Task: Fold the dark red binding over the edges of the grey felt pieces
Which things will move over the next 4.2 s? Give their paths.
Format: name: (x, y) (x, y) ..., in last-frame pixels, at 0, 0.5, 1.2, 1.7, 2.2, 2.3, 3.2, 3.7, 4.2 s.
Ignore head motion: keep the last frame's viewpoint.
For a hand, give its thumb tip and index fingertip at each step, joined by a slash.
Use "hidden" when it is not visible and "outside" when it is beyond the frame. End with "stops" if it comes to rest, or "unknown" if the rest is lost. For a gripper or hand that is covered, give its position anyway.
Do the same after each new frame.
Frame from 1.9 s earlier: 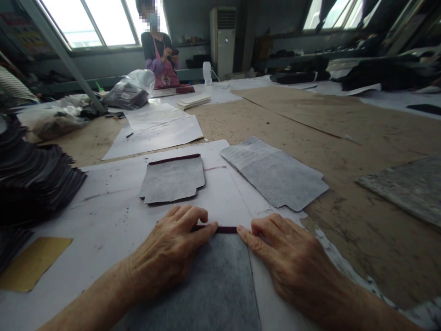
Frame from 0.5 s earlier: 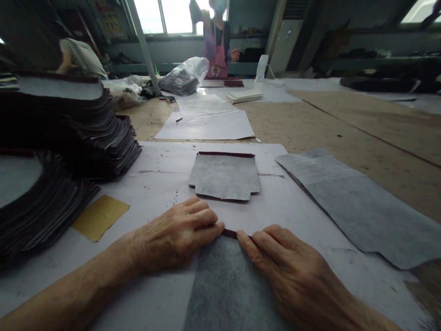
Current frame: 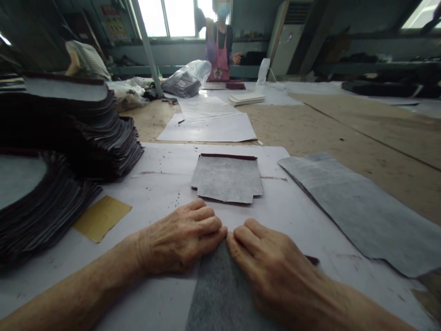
grey felt piece with dark red edge: (238, 294) (236, 283) (237, 295) (234, 266) (233, 243) (231, 242) (228, 188) (227, 180) (218, 179)
left hand: (215, 243)/(228, 238) (193, 246)/(209, 260) (192, 246)/(201, 261) (227, 238)/(230, 241) (223, 224)/(213, 237) (220, 224)/(206, 238) (206, 150)/(201, 157) (209, 149)/(207, 148) unknown
right hand: (248, 253)/(233, 261) (246, 253)/(222, 231) (247, 243)/(221, 232) (257, 243)/(253, 249) unknown

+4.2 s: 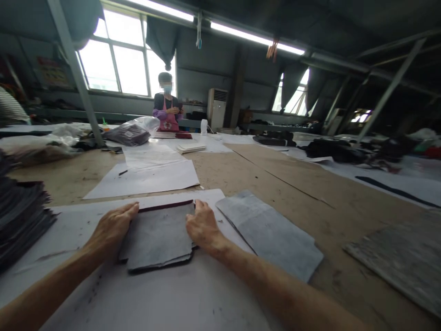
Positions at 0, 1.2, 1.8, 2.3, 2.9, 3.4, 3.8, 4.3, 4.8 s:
grey felt piece with dark red edge: (270, 233) (269, 229) (300, 212) (277, 264) outside outside outside outside outside
right hand: (186, 210)/(191, 204) (264, 236)/(269, 244) (294, 200)/(289, 205) unknown

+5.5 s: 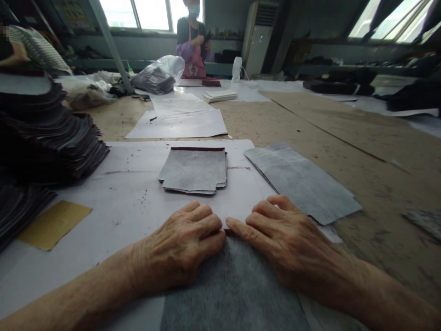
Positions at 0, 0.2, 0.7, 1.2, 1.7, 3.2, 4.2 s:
grey felt piece with dark red edge: (233, 287) (232, 287) (238, 281) (239, 277) (246, 273) (253, 280) (251, 282)
left hand: (214, 240)/(223, 244) (213, 240)/(221, 246) (212, 238)/(229, 243) (209, 243)/(239, 240) (210, 239)/(242, 239) (243, 244)/(270, 232) (253, 248)/(265, 241)
right hand: (253, 234)/(232, 226) (254, 236)/(239, 235) (274, 235)/(258, 233) (280, 239)/(259, 233) (304, 240)/(281, 233) (299, 246)/(274, 240) (300, 246)/(272, 236)

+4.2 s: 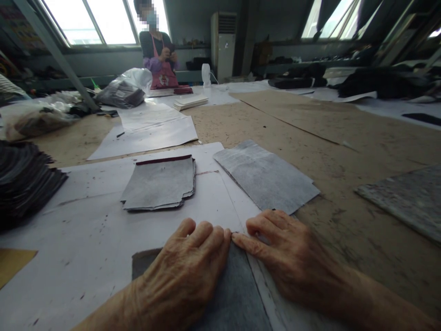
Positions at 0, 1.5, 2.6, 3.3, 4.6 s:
grey felt piece with dark red edge: (214, 294) (174, 301) (144, 297) (135, 300) (138, 309)
left hand: (216, 256)/(231, 245) (147, 248)/(173, 244) (128, 249)/(152, 246) (114, 270)/(132, 270) (116, 279)/(139, 268)
right hand: (259, 243)/(235, 239) (220, 233)/(203, 234) (175, 252)/(164, 246) (170, 249)/(154, 244) (168, 242)/(147, 235)

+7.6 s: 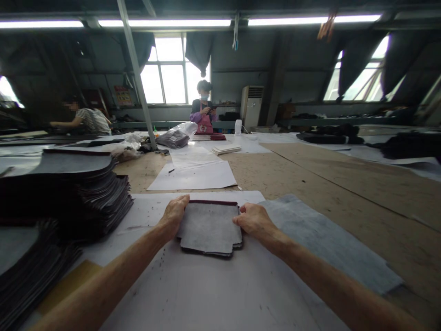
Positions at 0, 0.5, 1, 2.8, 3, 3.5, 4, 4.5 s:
grey felt piece with dark red edge: (210, 226) (206, 223) (201, 220) stops
grey felt piece with dark red edge: (331, 244) (331, 244) (316, 238) outside outside outside outside outside
right hand: (235, 216)/(240, 216) (229, 209)/(231, 208) (311, 256)/(312, 248) (373, 311)/outside outside (273, 314)/(256, 284) (271, 312)/(260, 302) (271, 296)/(260, 303)

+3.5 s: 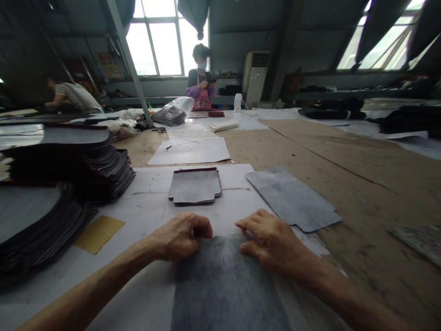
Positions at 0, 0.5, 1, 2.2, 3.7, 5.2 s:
grey felt piece with dark red edge: (226, 285) (224, 279) (226, 278) (226, 272) (213, 273) (201, 275)
left hand: (195, 245)/(209, 244) (218, 240)/(222, 235) (210, 234)/(225, 235) (211, 244)/(222, 245) (204, 236)/(217, 238) (178, 240)/(191, 240)
right hand: (245, 243)/(236, 226) (245, 242)/(237, 236) (244, 231)/(236, 236) (253, 243)/(244, 242) (234, 247)/(222, 244) (211, 244)/(197, 236)

